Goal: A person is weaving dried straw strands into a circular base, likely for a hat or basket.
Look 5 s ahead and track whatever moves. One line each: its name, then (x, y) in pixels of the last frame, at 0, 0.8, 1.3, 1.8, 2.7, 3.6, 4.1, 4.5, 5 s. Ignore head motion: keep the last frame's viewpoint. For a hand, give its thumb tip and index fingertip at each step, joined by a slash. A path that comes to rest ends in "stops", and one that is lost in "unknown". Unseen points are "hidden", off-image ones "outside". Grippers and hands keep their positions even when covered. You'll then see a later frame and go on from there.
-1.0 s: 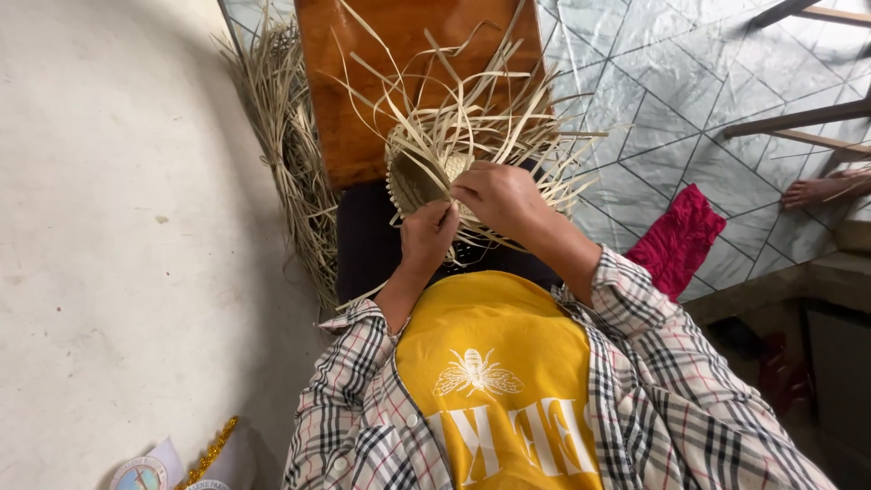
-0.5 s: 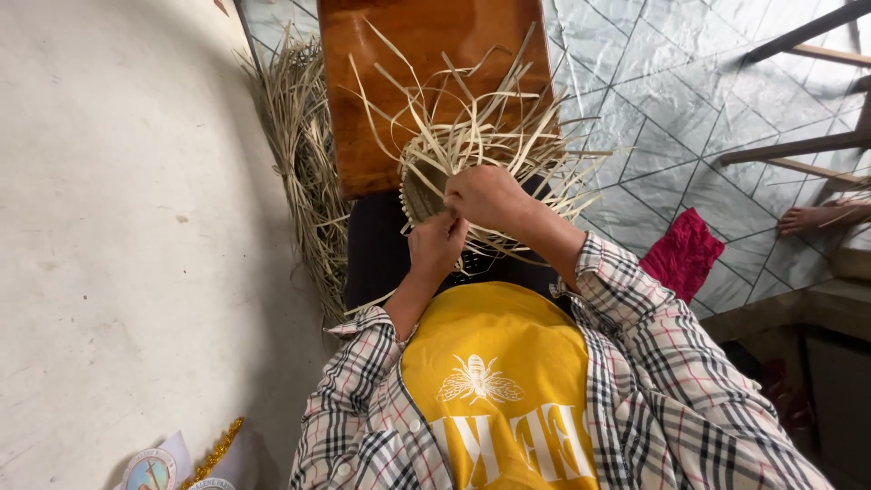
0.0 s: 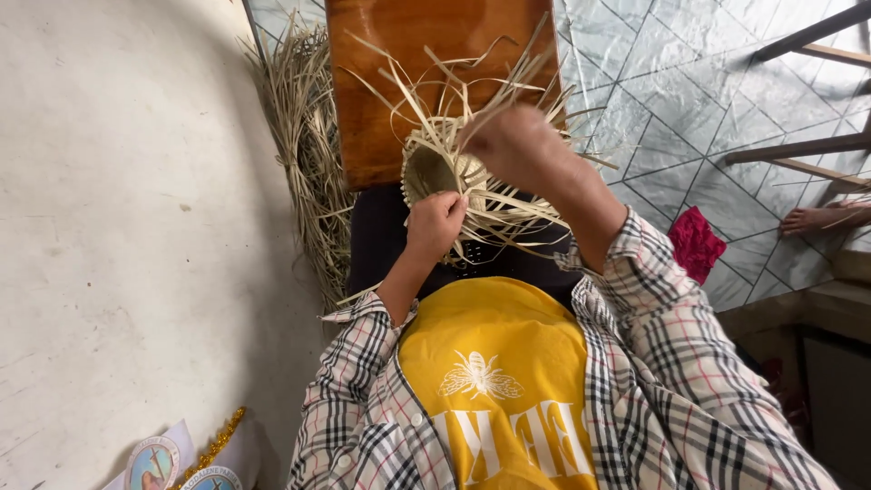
right hand: (466, 148)/(466, 150) (447, 207)/(452, 217) (457, 184)/(460, 190) (445, 164)/(451, 161) (473, 203)/(464, 201) (474, 202)/(475, 212) (478, 200)/(482, 199) (466, 220)/(469, 225) (462, 223)/(463, 224)

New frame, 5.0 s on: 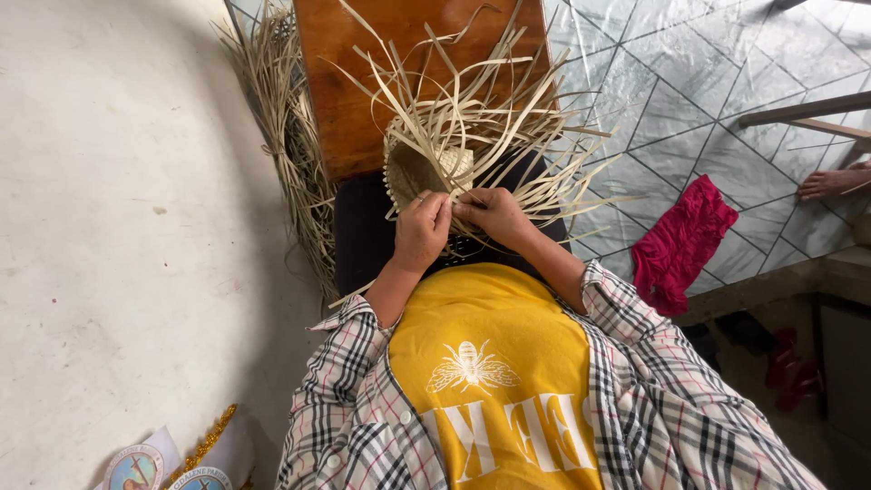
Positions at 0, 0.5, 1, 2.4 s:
right hand: (456, 212)/(457, 212) (456, 212)/(456, 211) (455, 213)/(456, 211) (449, 194)/(449, 192)

